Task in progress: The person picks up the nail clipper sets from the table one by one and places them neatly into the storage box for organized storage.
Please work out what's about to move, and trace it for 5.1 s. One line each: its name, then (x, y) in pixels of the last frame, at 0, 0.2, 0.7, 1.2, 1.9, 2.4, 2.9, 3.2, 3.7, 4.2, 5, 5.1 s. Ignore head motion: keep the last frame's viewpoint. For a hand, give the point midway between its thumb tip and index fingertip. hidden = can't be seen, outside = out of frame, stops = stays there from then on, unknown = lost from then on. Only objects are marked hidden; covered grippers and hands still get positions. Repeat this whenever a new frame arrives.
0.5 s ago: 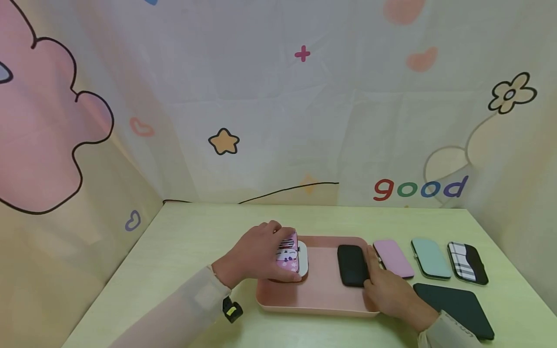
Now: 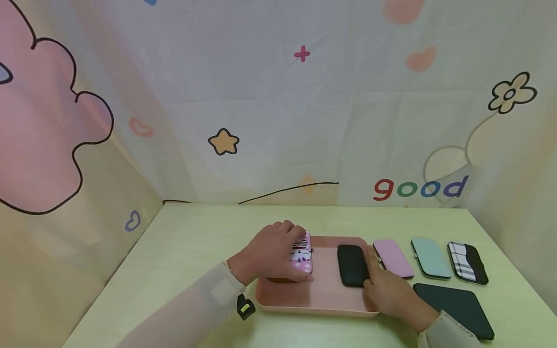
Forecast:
pink cartoon-print nail clipper case: (300, 253) (304, 254) (316, 256) (327, 259) (331, 262) (332, 264) stops
left hand: (308, 250) (312, 250) (322, 253) (333, 254) (337, 258) (338, 260) (338, 260) (338, 261) (337, 261) (332, 266) stops

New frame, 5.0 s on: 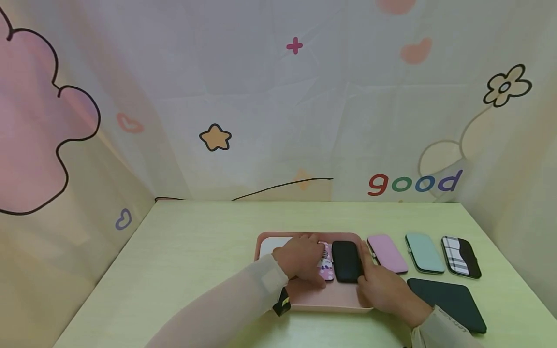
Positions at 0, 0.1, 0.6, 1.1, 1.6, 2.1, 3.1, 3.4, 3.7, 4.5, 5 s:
left hand: (323, 263) (323, 263) (325, 260) (321, 252) (304, 248) (289, 248) (270, 254) (268, 253) (264, 252) (261, 253) (259, 253)

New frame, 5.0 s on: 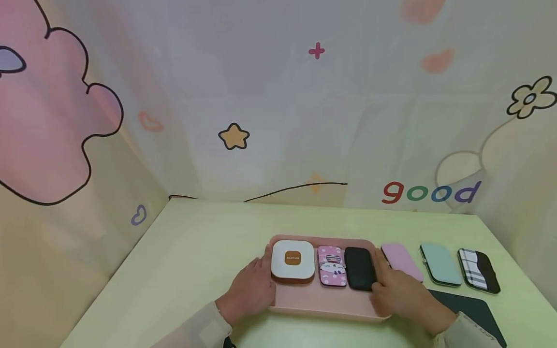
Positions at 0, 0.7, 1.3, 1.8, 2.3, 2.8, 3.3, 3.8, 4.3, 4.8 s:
plain pink nail clipper case: (402, 261) (402, 261) (402, 261) (398, 263) (399, 264) (399, 261) (394, 254) (393, 248) (381, 251) (370, 256)
right hand: (368, 259) (380, 248) (384, 261) (382, 261) (383, 262) (381, 259) (377, 252) (375, 245) (364, 248) (355, 252)

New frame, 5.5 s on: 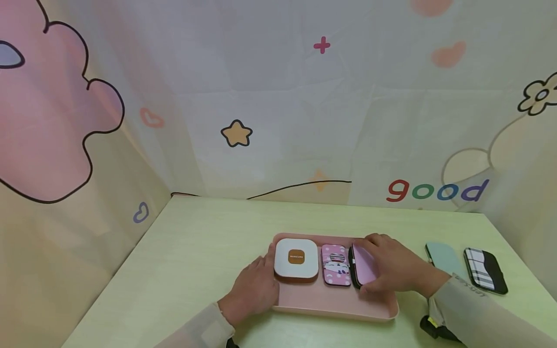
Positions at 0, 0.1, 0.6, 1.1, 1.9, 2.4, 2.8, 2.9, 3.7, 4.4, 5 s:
right hand: (350, 260) (350, 261) (350, 261) (351, 264) (352, 262) (352, 263) (353, 263) (355, 263) (378, 250) (401, 247) (416, 256)

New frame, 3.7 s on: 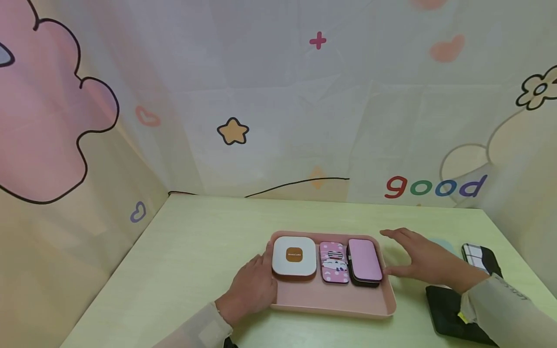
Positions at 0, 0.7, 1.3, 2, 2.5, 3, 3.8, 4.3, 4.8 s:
mint green nail clipper case: (443, 246) (443, 246) (443, 246) (443, 246) (436, 258) (436, 259) (415, 252) (399, 254) (389, 255)
right hand: (376, 247) (400, 244) (414, 253) (420, 254) (420, 255) (418, 255) (400, 249) (386, 249) (378, 250)

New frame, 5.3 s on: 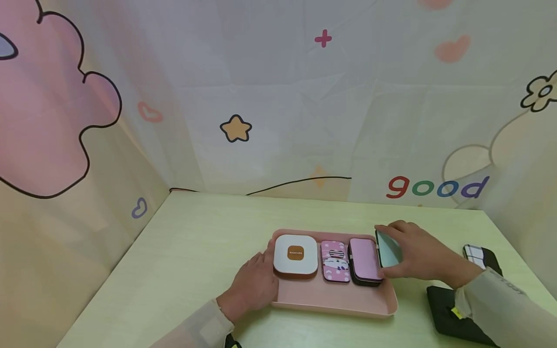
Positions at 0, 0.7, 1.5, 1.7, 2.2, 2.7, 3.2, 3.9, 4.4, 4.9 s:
mint green nail clipper case: (390, 250) (366, 253) (347, 251) (345, 251) (340, 252) (334, 254) (332, 257) stops
right hand: (370, 245) (350, 248) (332, 246) (330, 246) (325, 247) (321, 249) (320, 252) (318, 253) (321, 257) (324, 256)

